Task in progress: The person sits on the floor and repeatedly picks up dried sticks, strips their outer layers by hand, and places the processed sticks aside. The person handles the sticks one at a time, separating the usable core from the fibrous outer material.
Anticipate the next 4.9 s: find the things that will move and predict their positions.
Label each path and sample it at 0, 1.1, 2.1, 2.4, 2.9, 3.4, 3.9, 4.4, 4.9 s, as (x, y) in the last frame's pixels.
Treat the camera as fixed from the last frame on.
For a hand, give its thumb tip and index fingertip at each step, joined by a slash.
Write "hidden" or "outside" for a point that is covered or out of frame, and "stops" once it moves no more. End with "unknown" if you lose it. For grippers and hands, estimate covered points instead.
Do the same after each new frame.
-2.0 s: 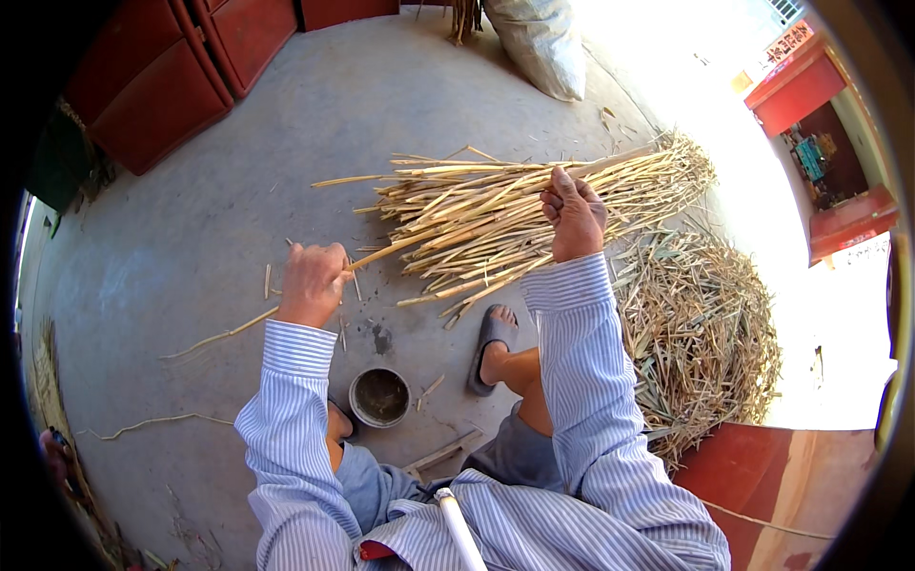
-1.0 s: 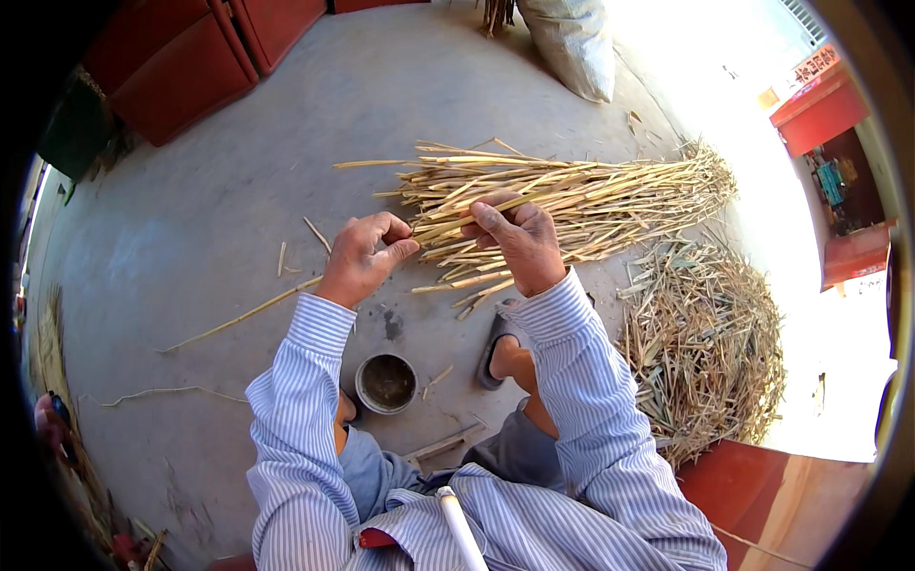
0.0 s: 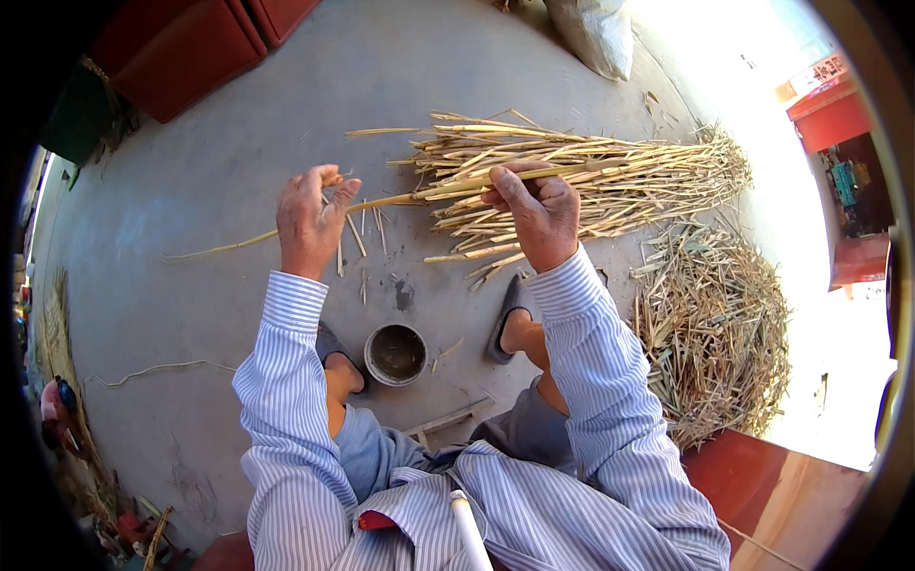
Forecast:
thin dried reed stalk: (400, 200) (331, 226) (330, 248) (316, 253) (276, 300) (195, 331) (162, 315) stops
left hand: (350, 180)/(337, 177) (399, 219)/(384, 205) (398, 259)/(391, 246) (395, 266)/(384, 253) (342, 302)/(333, 293) (216, 347)/(213, 338) (220, 329)/(217, 325) (370, 284)/(362, 270) (376, 295)/(375, 276)
right hand: (500, 169)/(497, 168) (481, 170)/(477, 174) (339, 273)/(334, 262) (343, 262)/(343, 254) (394, 278)/(394, 264) (408, 288)/(406, 264) (421, 299)/(420, 278) (494, 234)/(497, 235) (520, 216)/(522, 213)

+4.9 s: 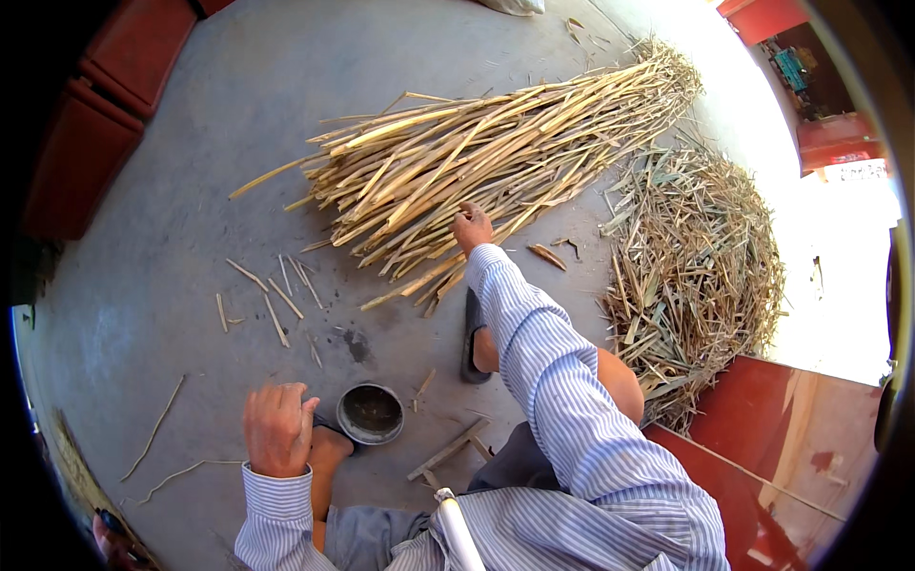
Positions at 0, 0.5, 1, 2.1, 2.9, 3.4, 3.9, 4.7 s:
long thin reed stalk with leafy tip: (500, 207) (499, 191) (403, 268) (336, 273) (320, 295) (301, 270) (297, 295) (288, 290)
left hand: (314, 406)/(303, 390) (309, 393)/(295, 374) (275, 369)/(259, 359) (295, 356)/(277, 349) (251, 377)/(237, 367) (136, 370)/(138, 367) (254, 354)/(241, 357) (252, 348)/(240, 353)
right hand: (461, 212)/(464, 205) (466, 199)/(469, 200) (332, 290)/(323, 283) (307, 304)/(315, 314) (459, 160)/(441, 165) (424, 180)/(413, 189) (315, 264)/(308, 263) (393, 196)/(373, 203)

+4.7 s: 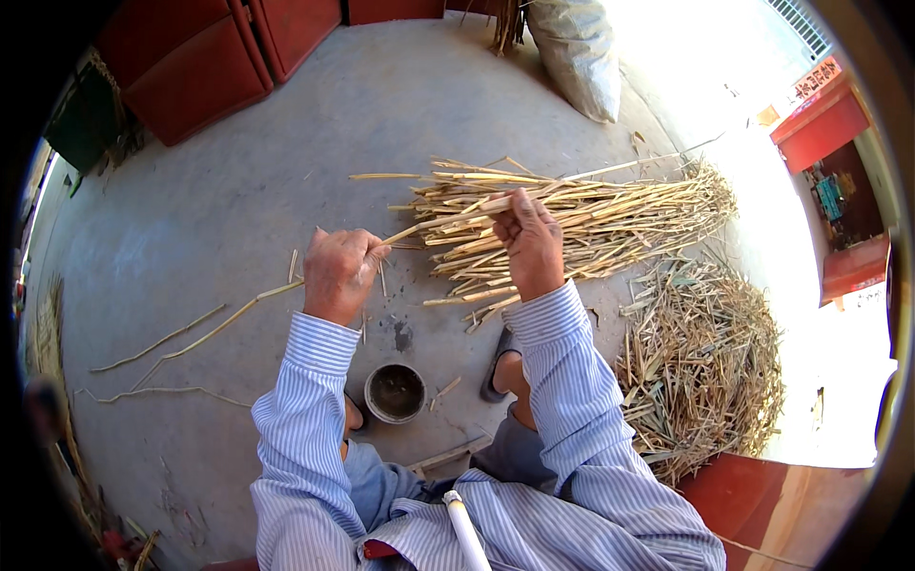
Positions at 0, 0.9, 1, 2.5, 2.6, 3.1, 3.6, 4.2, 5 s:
long thin reed stalk with leafy tip: (436, 223) (426, 227) (417, 241) (420, 235) (414, 232) (397, 247) (401, 248) (385, 260) (379, 252)
left hand: (389, 250)/(378, 249) (345, 252)/(336, 248) (394, 258)/(385, 253) (349, 263)/(340, 264) (334, 267)/(324, 267) (386, 253)/(378, 251) (387, 259)/(375, 258) (380, 264)/(367, 267) (370, 262)/(359, 259)
right hand: (516, 196)/(500, 198) (520, 199)/(511, 203) (483, 209)/(474, 214) (531, 192)/(521, 199) (534, 193)/(525, 198) (480, 210)/(470, 209) (450, 221)/(443, 230) (429, 229)/(422, 238) (499, 201)/(492, 198)

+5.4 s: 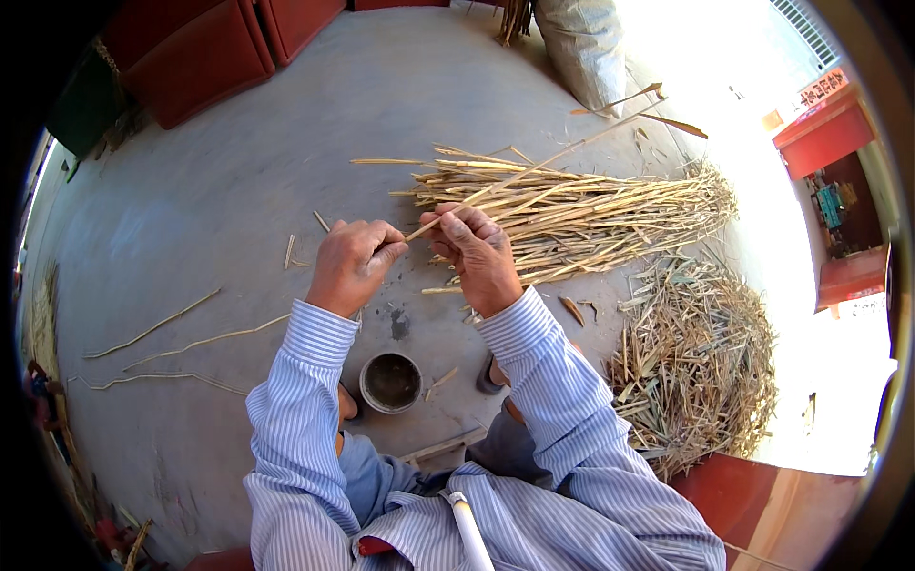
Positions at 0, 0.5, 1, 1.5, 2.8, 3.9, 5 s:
long thin reed stalk with leafy tip: (400, 243) (408, 246) (398, 250) (362, 261) (222, 333) (166, 378) (166, 378)
left hand: (403, 248)/(393, 245) (407, 254)/(394, 254) (403, 256)/(390, 254) (352, 275)/(340, 272) (354, 279)/(342, 278) (280, 312)/(277, 311) (397, 401)/(399, 395)
right hand: (454, 214)/(444, 209) (447, 213)/(440, 218) (434, 219)/(428, 227) (566, 177)/(554, 179) (602, 208)/(604, 203) (576, 211)/(575, 209) (527, 288)/(523, 293)

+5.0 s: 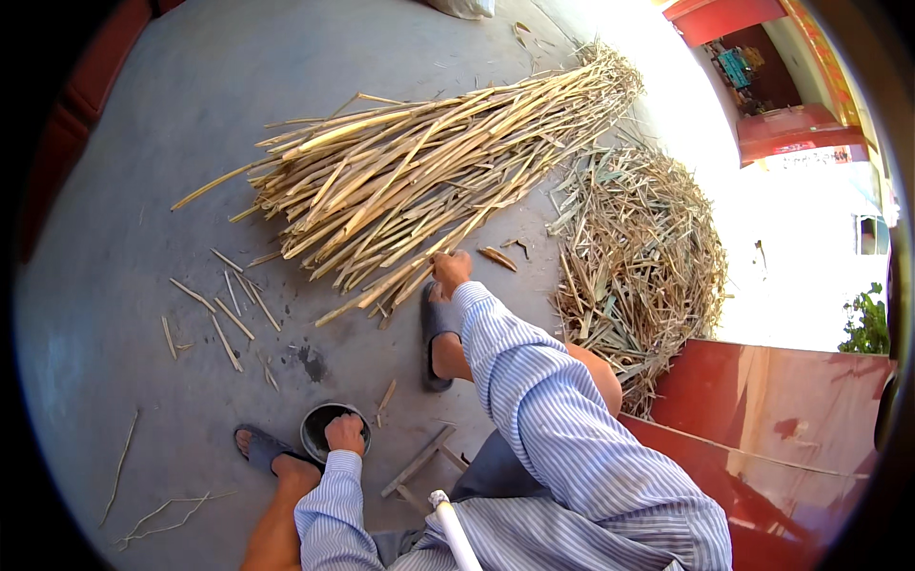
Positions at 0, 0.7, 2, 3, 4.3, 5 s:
thick dried reed stalk: hidden (470, 205) (495, 170) (390, 227) (389, 228) (331, 235)
left hand: (354, 433)/(353, 426) (334, 423)/(325, 419) (293, 434)/(279, 429) (256, 362)/(231, 344) (247, 347)/(225, 334) (307, 349)/(220, 278)
right hand: (439, 252)/(438, 259) (411, 222)/(419, 221) (453, 165)/(457, 175) (376, 194)/(364, 201) (342, 215)/(332, 225) (307, 223)/(303, 237)

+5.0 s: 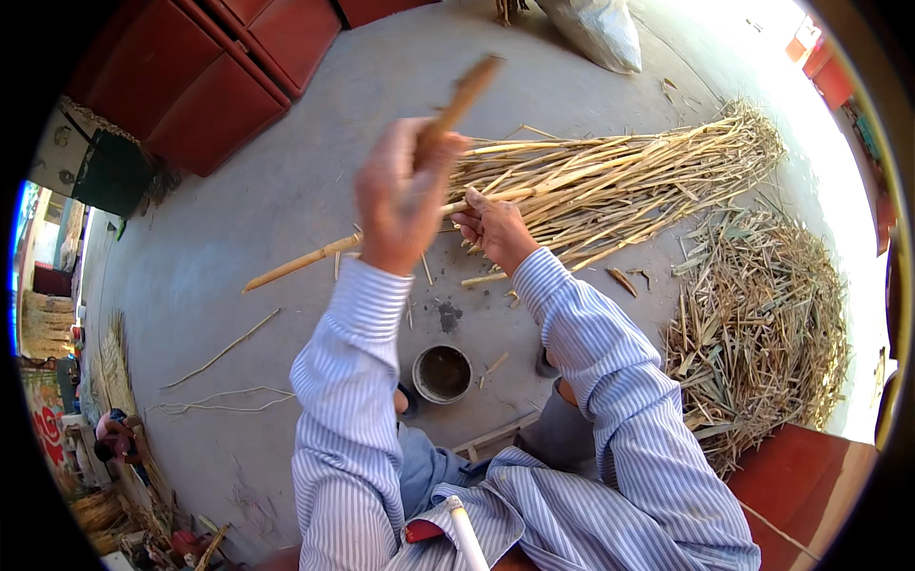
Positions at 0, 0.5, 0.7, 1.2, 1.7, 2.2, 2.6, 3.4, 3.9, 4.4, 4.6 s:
thick dried reed stalk: (479, 203) (472, 194) (475, 196) (481, 193) (486, 189) (513, 185) (533, 183) (535, 167) (495, 172) (449, 183) (491, 179)
broad tan reed husk: hidden hidden hidden hidden hidden hidden hidden (558, 150) (485, 163) (700, 197) (699, 365)
left hand: (458, 156)/(437, 149) (343, 251)/(324, 231) (353, 249)/(339, 238) (336, 204)/(318, 209) (316, 201)/(304, 200) (396, 221)/(378, 212) (364, 230)/(347, 223) (324, 248)/(306, 241) (421, 194)/(407, 189) (621, 202)/(609, 179) (624, 220)/(618, 194)
right hand: (465, 192)/(461, 200) (457, 186)/(449, 189) (458, 189)/(449, 189) (462, 179)/(451, 187) (471, 174)/(460, 186) (482, 171)/(470, 181) (516, 169)/(502, 181) (539, 151)/(524, 150) (517, 155)/(506, 158) (472, 174)/(462, 176) (457, 183)/(442, 182)

